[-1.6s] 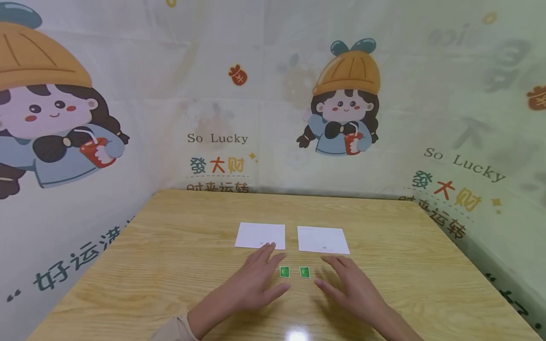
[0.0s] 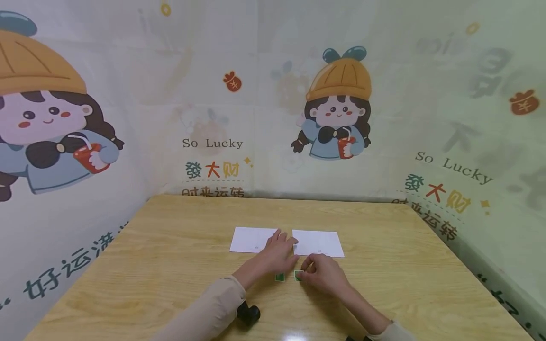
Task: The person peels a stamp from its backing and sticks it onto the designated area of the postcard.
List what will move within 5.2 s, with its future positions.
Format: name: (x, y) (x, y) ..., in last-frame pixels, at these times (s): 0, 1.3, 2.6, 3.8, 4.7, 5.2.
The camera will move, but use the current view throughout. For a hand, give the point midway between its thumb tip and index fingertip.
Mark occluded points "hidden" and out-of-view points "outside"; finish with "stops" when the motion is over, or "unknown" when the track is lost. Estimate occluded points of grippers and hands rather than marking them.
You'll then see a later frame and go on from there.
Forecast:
green postage stamp: (299, 276) (296, 276) (294, 280) (290, 287) (281, 282) (280, 283)
left hand: (298, 252) (282, 257) (291, 290) (290, 297) (275, 292) (274, 292)
right hand: (300, 277) (298, 275) (295, 296) (303, 293) (308, 285) (307, 283)

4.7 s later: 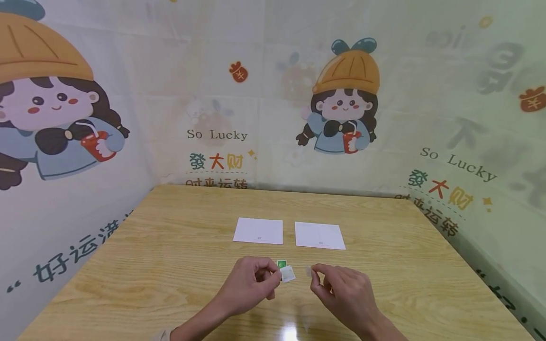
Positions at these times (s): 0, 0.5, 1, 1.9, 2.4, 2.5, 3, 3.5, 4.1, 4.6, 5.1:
green postage stamp: (288, 274) (287, 274) (289, 275) (295, 279) (303, 279) (305, 279) (314, 271) (320, 259) (327, 250) (333, 246) (338, 242)
white backing paper piece: (309, 272) (309, 271) hidden hidden hidden hidden (316, 287) stops
left hand: (282, 283) (280, 283) (283, 284) (288, 287) (298, 289) (299, 289) (302, 277) (301, 264) (302, 250) (302, 245) (303, 241)
right hand: (314, 277) (313, 275) (312, 275) (306, 293) (310, 293) (312, 292) (319, 279) (324, 265) (331, 255) (337, 250) (342, 247)

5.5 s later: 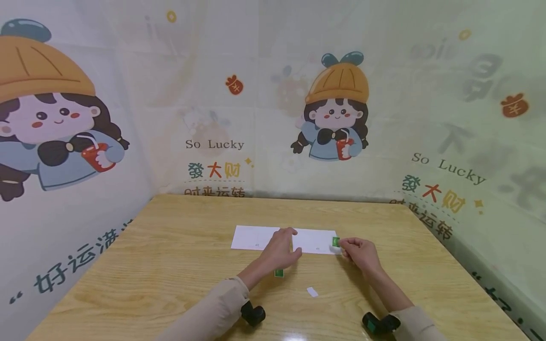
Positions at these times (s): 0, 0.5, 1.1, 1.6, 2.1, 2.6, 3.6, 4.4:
right hand: (341, 246) (342, 243) (338, 239) (337, 238) (337, 239) (336, 238) (338, 236) (324, 244)

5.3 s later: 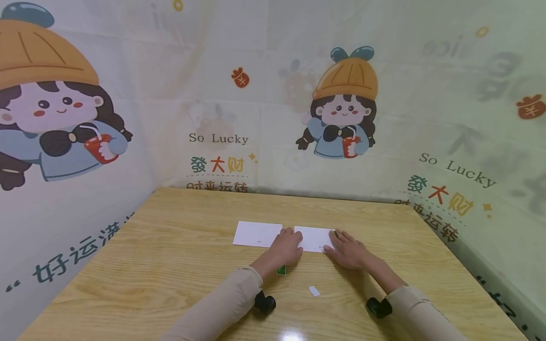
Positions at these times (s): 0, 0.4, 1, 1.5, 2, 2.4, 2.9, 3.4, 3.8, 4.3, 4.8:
left hand: (302, 248) (302, 249) (303, 246) (295, 253) (284, 256) (271, 255) (254, 253) (245, 249) (241, 245) (238, 241) (238, 240)
right hand: (329, 243) (329, 243) (327, 242) (313, 265) (304, 271) (293, 269) (287, 267) (287, 269) stops

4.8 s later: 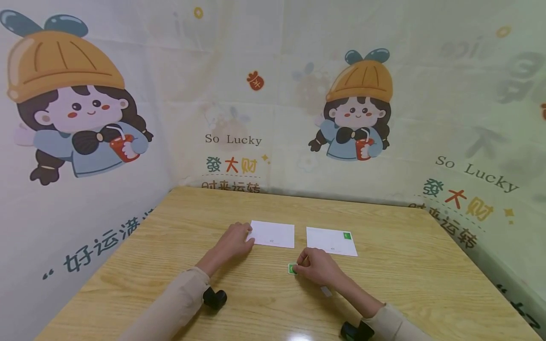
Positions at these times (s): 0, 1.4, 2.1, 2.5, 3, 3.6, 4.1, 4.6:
left hand: (251, 238) (249, 239) (261, 248) (275, 260) (293, 273) (301, 273) stops
right hand: (297, 272) (296, 270) (301, 268) (302, 270) (305, 276) (308, 274) (307, 275) (302, 275)

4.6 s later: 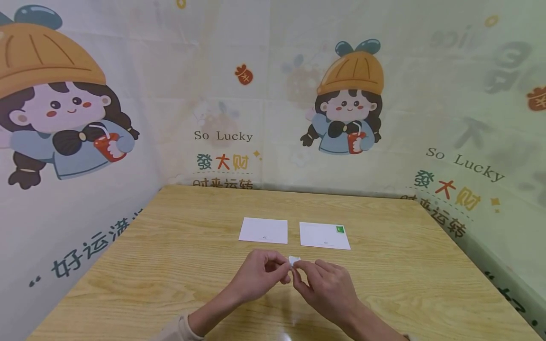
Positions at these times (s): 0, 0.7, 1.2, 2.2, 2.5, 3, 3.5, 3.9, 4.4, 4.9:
green postage stamp: (293, 261) (291, 266) (291, 268) (287, 268) (288, 268) (288, 269) (288, 270) (288, 270) (288, 272) (294, 271)
left hand: (292, 274) (293, 278) (291, 279) (284, 279) (284, 278) (283, 279) (285, 279) (286, 281) (287, 283) (279, 274)
right hand: (295, 272) (296, 276) (299, 275) (313, 269) (313, 269) (306, 275) (297, 281) (295, 284) (299, 284) (304, 277)

